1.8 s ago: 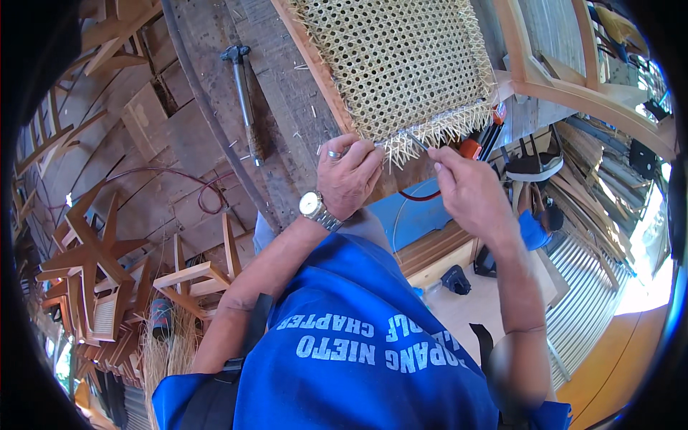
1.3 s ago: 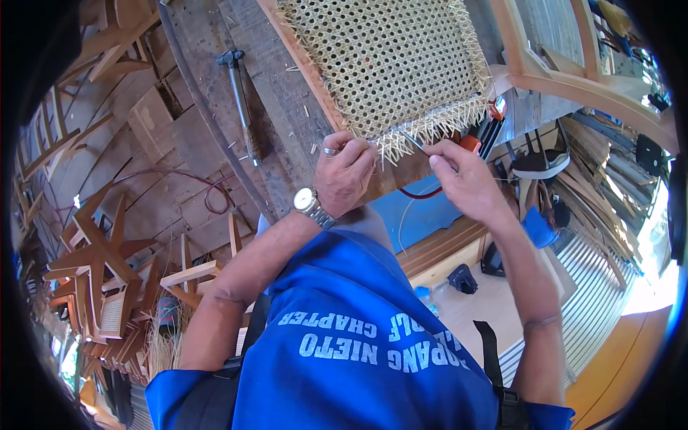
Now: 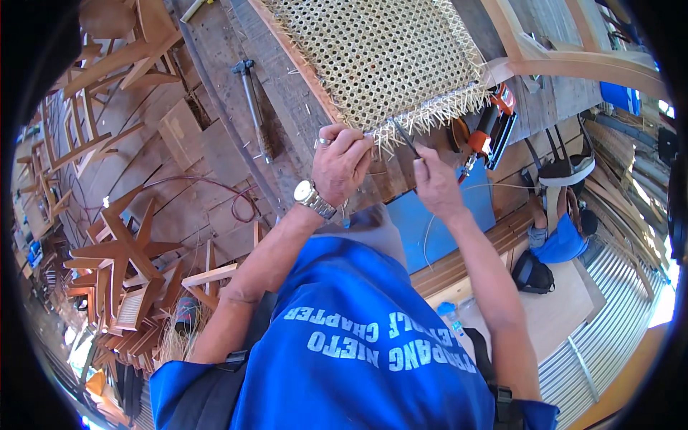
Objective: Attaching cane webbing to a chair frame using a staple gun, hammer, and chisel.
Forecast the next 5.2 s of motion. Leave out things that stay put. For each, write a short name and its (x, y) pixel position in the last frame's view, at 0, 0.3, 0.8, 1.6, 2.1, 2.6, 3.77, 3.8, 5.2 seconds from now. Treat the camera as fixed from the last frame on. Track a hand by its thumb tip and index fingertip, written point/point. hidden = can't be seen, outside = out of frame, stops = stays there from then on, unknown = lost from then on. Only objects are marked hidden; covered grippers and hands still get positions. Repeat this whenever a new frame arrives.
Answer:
small chisel with yellow and black handle: (414, 150) (421, 163) (419, 153) (418, 146) (408, 158) (407, 158) (416, 158) (421, 158) (431, 141)
right hand: (415, 162)/(414, 147) (422, 172)/(426, 149) (422, 167)/(417, 154) (427, 159)/(421, 145) (411, 169)/(407, 157) (413, 174)/(409, 160) (425, 172)/(420, 156) (429, 172)/(424, 156) (437, 154)/(434, 141)

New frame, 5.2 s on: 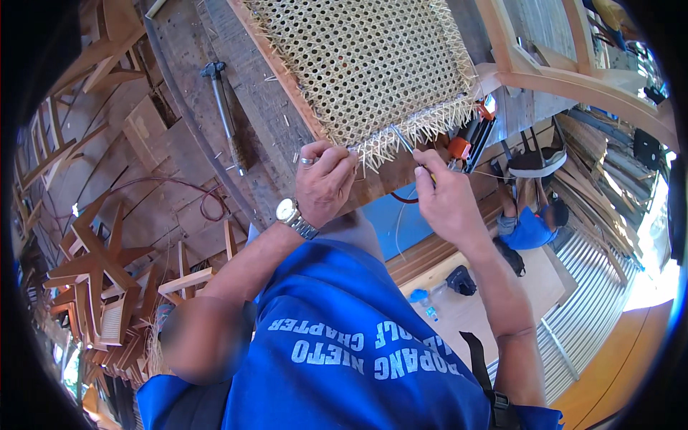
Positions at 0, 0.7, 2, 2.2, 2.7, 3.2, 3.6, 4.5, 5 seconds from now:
small chisel with yellow and black handle: (415, 155) (407, 152) (413, 157) (413, 157) (420, 142) (410, 161) (404, 161) (431, 148) (431, 141)
right hand: (422, 169)/(418, 154) (410, 172)/(407, 155) (424, 179)/(419, 161) (426, 175)/(421, 157) (441, 159)/(431, 144) (412, 175)/(408, 162) (406, 178)/(404, 160) (441, 165)/(438, 149) (445, 156)/(440, 147)

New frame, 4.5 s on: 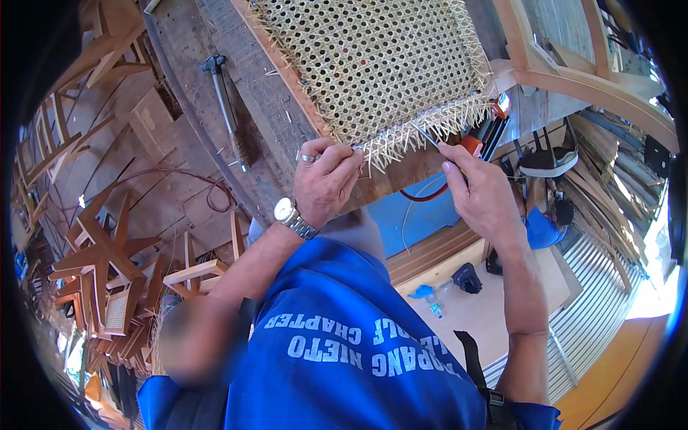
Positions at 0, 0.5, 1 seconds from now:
right hand: (450, 167)/(447, 149) (454, 158)/(449, 147) (457, 151)/(453, 141)

